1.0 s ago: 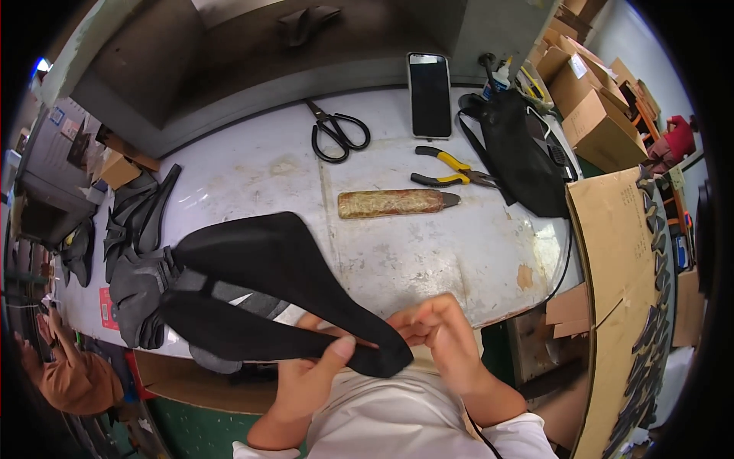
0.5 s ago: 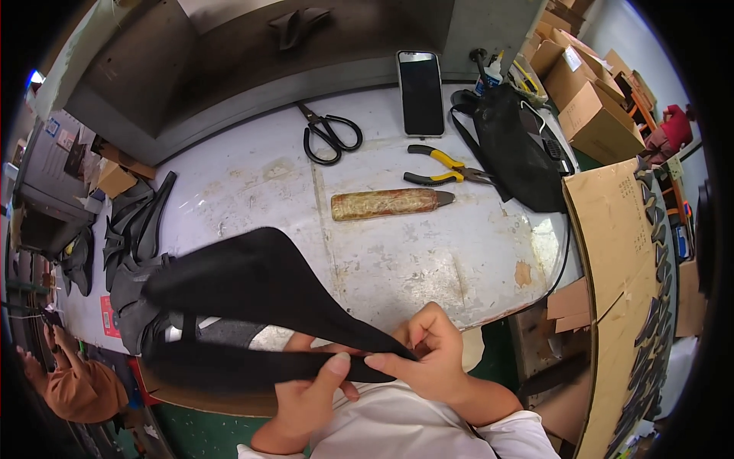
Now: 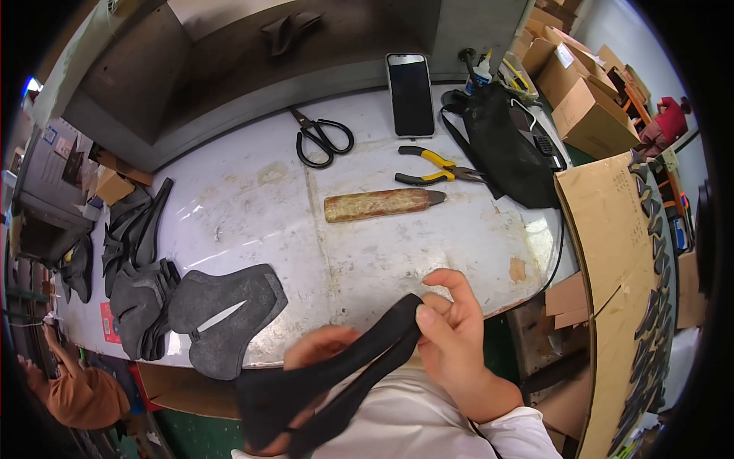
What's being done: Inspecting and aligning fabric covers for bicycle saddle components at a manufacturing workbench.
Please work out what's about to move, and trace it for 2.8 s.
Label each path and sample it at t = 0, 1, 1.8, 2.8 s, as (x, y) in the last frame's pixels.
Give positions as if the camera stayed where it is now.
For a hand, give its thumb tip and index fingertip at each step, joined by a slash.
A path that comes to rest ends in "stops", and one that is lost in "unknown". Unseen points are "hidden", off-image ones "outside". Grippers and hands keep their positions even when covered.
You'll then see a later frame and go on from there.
black fabric cover with long slit: (327, 376) (363, 382) (277, 164) (183, 55)
dark folded fabric cover: (289, 31) (289, 31) (289, 31) (316, 62)
left hand: (334, 344)/(355, 331) (364, 330)/(371, 325) (272, 195)/(257, 175) (316, 114)/(314, 103)
right hand: (415, 316)/(428, 281) (395, 322)/(400, 321) (464, 289)/(452, 303) (435, 304)/(439, 305)

